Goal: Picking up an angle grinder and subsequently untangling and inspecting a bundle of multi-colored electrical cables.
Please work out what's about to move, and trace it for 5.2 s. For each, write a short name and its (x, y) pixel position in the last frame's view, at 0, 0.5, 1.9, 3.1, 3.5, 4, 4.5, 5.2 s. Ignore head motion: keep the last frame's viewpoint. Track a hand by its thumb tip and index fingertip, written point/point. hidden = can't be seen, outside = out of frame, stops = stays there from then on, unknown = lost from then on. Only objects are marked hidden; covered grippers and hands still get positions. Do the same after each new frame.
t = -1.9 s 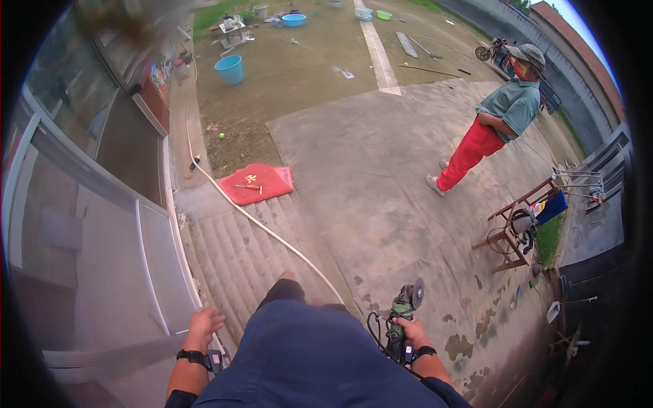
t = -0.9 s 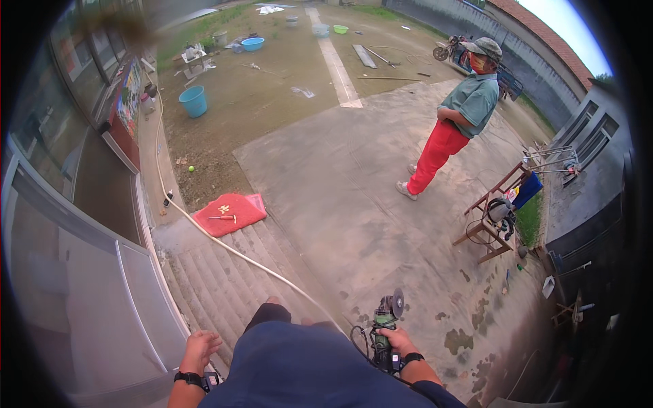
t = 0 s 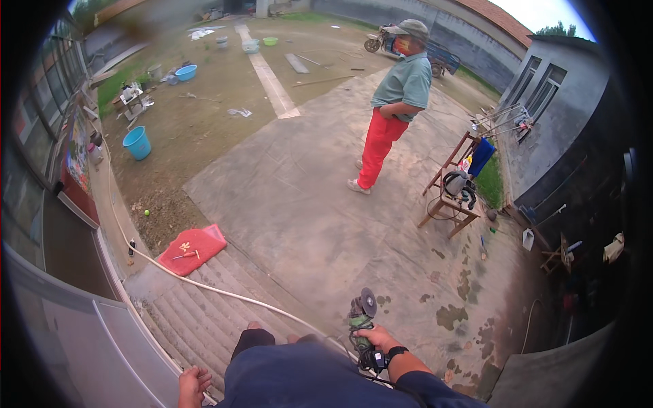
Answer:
green corded angle grinder: (361, 326) (362, 325) (361, 312) (288, 152) (257, 103) (254, 74) stops
left hand: (196, 370)/(199, 371) (194, 366)/(203, 368) (196, 353)/(202, 355) (187, 212)/(190, 220) (221, 130)/(223, 135) (234, 102)/(236, 104) (237, 88)/(237, 87) (248, 90)/(246, 83)
right hand: (355, 334)/(355, 329) (355, 334)/(355, 329) (355, 317)/(356, 314) (285, 155)/(286, 152) (255, 103)/(255, 103) (255, 69)/(254, 72) (256, 65)/(257, 66) (255, 71)/(258, 72)

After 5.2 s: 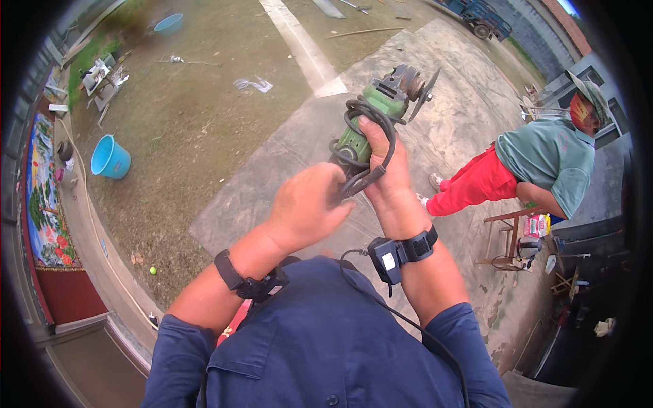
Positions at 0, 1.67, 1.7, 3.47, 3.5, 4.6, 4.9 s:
green corded angle grinder: (371, 124) (393, 158) (395, 159) (408, 143) (409, 143) (403, 170) (390, 163)
left hand: (348, 204)/(341, 178) (293, 153)/(312, 150) (291, 155)/(311, 151) (322, 258)/(314, 253) (322, 262)/(313, 256) (334, 221)/(334, 198) (363, 250)/(375, 214)
right hand: (365, 121)/(361, 110) (389, 150)/(387, 142) (393, 149)/(391, 141) (441, 136)/(405, 119) (439, 136)/(407, 119) (434, 180)/(385, 146) (430, 173)/(370, 136)

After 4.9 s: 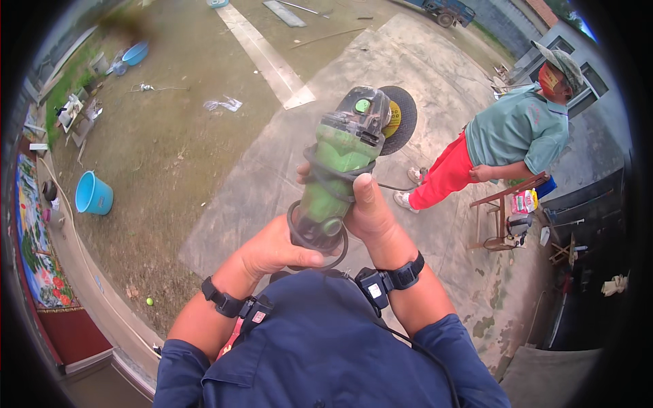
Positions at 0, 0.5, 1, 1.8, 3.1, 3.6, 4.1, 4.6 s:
green corded angle grinder: (339, 171) (270, 178) (288, 241) (250, 230) (275, 240) (290, 249) (261, 204) (289, 251)
left hand: (321, 263)/(335, 223) (265, 246)/(253, 214) (252, 298)/(254, 253) (218, 271)/(211, 245) (235, 296)/(235, 251) (250, 306)/(255, 261) (242, 265)/(228, 237) (246, 296)/(247, 262)
right hand: (376, 177)/(318, 146) (385, 176)/(390, 170) (368, 162)/(368, 168) (450, 123)/(440, 122) (372, 193)/(365, 198) (340, 171)/(334, 175) (397, 227)/(388, 227) (369, 169)/(369, 175)

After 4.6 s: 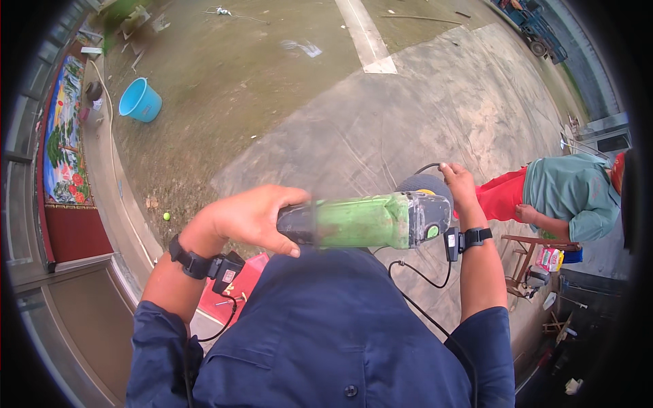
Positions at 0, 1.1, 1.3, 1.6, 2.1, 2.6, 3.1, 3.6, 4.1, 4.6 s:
green corded angle grinder: (359, 221) (351, 222) (367, 200) (369, 198) (363, 140) (361, 141) (353, 130) (358, 89) (360, 105) (338, 62)
left hand: (297, 255)/(308, 218) (290, 253)/(308, 212) (297, 249)/(314, 205) (302, 245)/(322, 221) (300, 223)/(336, 195) (301, 220)/(336, 196) (296, 205)/(332, 188) (326, 159)/(357, 152) (345, 140)/(349, 116) (357, 64)/(357, 58)
right hand: (444, 165)/(440, 171) (486, 149)/(480, 151) (465, 161)/(458, 164) (501, 143)/(493, 144) (478, 160)/(458, 106) (454, 135)/(459, 71) (460, 118)/(449, 65) (362, 143)/(324, 127) (354, 158)/(362, 137) (371, 140)/(375, 119)

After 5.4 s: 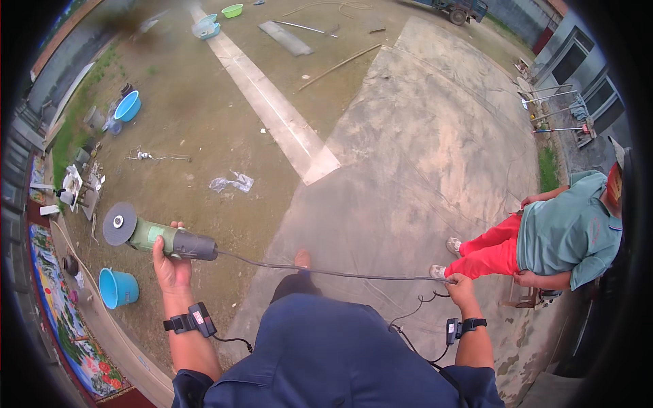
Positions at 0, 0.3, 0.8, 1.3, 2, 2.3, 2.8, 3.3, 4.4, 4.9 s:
green corded angle grinder: (158, 238) (165, 171) (204, 104) (246, 59) (306, 13) outside (326, 23) (327, 39) (329, 55) (329, 55)
left hand: (159, 240)/(168, 227) (169, 172)/(178, 167) (207, 106)/(213, 111) (245, 58)/(247, 66) (306, 13)/(305, 20) outside/(320, 6) (326, 24)/(327, 28) (328, 40)/(329, 44) (327, 58)/(324, 63) (323, 41)/(318, 47)
right hand: (444, 283)/(447, 283) (458, 212)/(455, 222) (428, 110)/(431, 110) (419, 35)/(420, 36) (416, 15)/(416, 17) (413, 12)/(413, 14) (396, 26)/(396, 28) (377, 46)/(377, 48) (376, 61)/(377, 65) (384, 45)/(386, 51)

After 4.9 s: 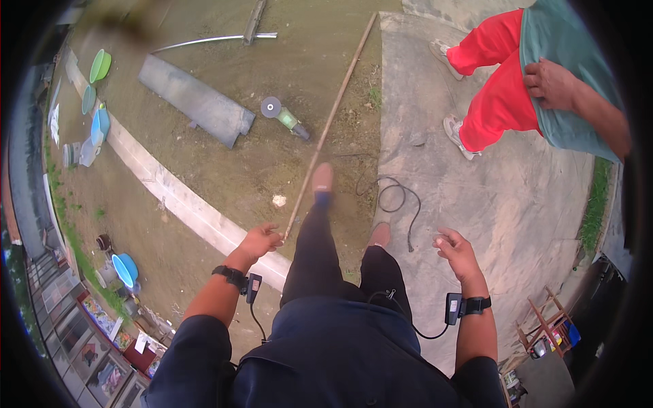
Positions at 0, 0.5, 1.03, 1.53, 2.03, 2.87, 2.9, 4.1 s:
left hand: (282, 236)/(277, 228) (309, 247)/(310, 229) (441, 274)/(435, 271) (512, 299)/(509, 293) (526, 333)/(525, 328) (524, 360)/(523, 357) (524, 360)/(523, 357) (494, 382)/(492, 381)
right hand: (439, 242)/(440, 232) (415, 349)/(414, 341) (382, 368)/(381, 363) (444, 371)/(440, 367) (447, 380)/(446, 377) (476, 393)/(475, 392) (477, 393)/(476, 392) (533, 358)/(532, 356)

